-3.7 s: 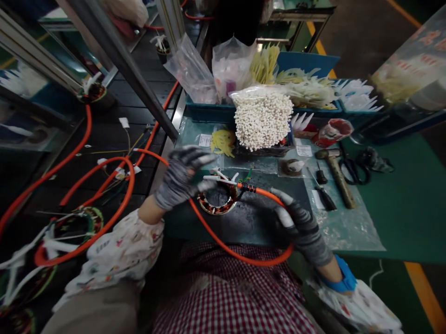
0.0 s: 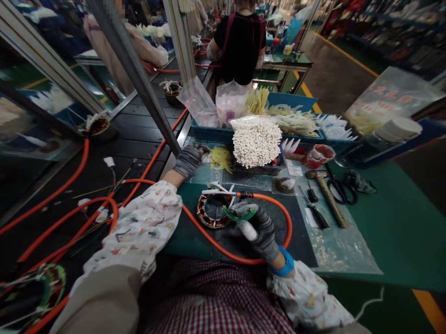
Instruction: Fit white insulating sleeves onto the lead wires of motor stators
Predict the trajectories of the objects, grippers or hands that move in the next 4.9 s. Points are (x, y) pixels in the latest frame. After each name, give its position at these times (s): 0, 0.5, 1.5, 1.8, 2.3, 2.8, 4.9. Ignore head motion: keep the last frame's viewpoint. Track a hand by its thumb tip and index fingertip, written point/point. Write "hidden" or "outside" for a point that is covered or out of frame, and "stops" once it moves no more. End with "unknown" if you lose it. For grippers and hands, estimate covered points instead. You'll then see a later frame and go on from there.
motor stator with orange cable: (215, 209) (215, 209) (215, 209) (215, 209) (215, 208) (211, 211) (212, 218)
curved green circuit board: (240, 216) (246, 203) (245, 204) (248, 201) (238, 209) hidden hidden
curved yellow insulating strip: hidden (243, 198) (250, 203) (252, 204) (242, 207) hidden hidden
right hand: (237, 219)/(238, 215) (243, 199)/(237, 196) (246, 201)/(240, 200) (243, 204)/(240, 201) (236, 216)/(231, 204) (204, 233)/(200, 225) unknown

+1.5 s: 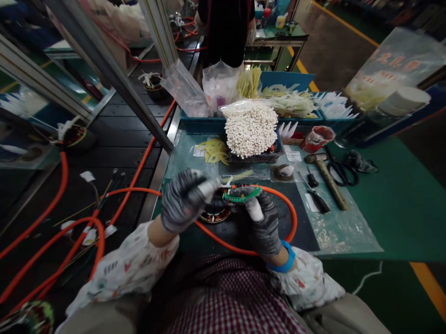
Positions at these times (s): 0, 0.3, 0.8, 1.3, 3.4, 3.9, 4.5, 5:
motor stator with orange cable: (215, 205) (215, 205) (213, 203) (209, 208) (211, 216) (210, 217) (219, 212) (220, 210)
curved green circuit board: (242, 198) (245, 194) (235, 204) hidden hidden hidden hidden hidden
curved yellow insulating strip: (247, 196) (249, 197) (239, 202) hidden hidden hidden hidden hidden
left hand: (210, 180)/(216, 174) (224, 209)/(241, 205) (214, 191)/(213, 169) (213, 204)/(215, 189) (206, 243)/(193, 205) (205, 246)/(195, 208) (222, 230)/(205, 199) (223, 230)/(207, 197)
right hand: (243, 194)/(237, 193) (240, 198)/(237, 194) (233, 211)/(228, 199) (204, 229)/(199, 221) unknown

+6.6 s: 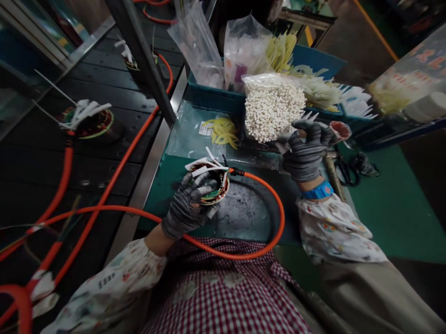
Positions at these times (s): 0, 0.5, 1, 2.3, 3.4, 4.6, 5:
curved green circuit board: (212, 194) (216, 196) (219, 193) hidden (223, 197) (228, 183) (228, 182)
white cable tie: hidden hidden hidden hidden hidden (236, 205) (232, 214)
left hand: (216, 200)/(216, 189) (216, 202)/(217, 195) (216, 205)/(215, 199) (216, 203)/(218, 195) (206, 204)/(208, 200) (218, 199)/(214, 198) (216, 201)/(215, 197)
right hand: (273, 140)/(282, 140) (338, 162)/(329, 154) (257, 224)/(245, 223) (213, 194)/(209, 191) unknown

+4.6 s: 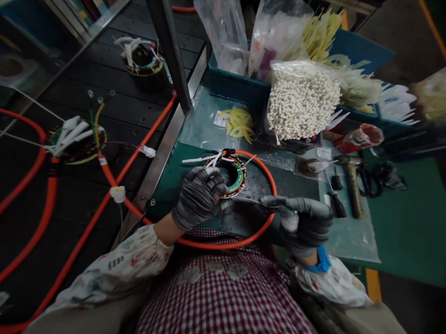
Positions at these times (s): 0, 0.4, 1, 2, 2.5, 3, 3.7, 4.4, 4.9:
curved green circuit board: (239, 177) (239, 177) (240, 176) (238, 179) (238, 180) (238, 175) (238, 167) (239, 178) (241, 179)
white cable tie: (247, 201) (242, 210) (242, 208) (241, 208) (232, 200) (230, 200) (230, 197) (233, 205) (242, 196)
right hand: (271, 203)/(279, 209) (268, 231)/(247, 228) (270, 227)/(247, 223) (267, 231)/(244, 229) (234, 202)/(231, 194) (225, 181)/(222, 176) (231, 189)/(228, 186) (223, 201)/(221, 200) (325, 171)/(328, 171)

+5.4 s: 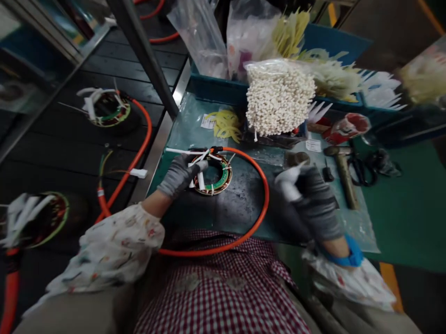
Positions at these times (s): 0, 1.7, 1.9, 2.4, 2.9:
motor stator with orange cable: (213, 173) (239, 186) (239, 185) (238, 181) (237, 179)
curved green circuit board: (224, 177) (242, 195) (243, 192) (249, 185) (247, 185)
small white glue bottle: (291, 174) (267, 194) (265, 193) (320, 173) (304, 154)
left hand: (213, 162)/(211, 157) (260, 167)/(255, 160) (260, 165)/(253, 158) (244, 190)/(251, 163) (241, 186)/(250, 164)
right hand: (277, 181)/(280, 176) (257, 193)/(264, 192) (256, 191)/(261, 193) (314, 174)/(312, 164) (289, 180)/(284, 172)

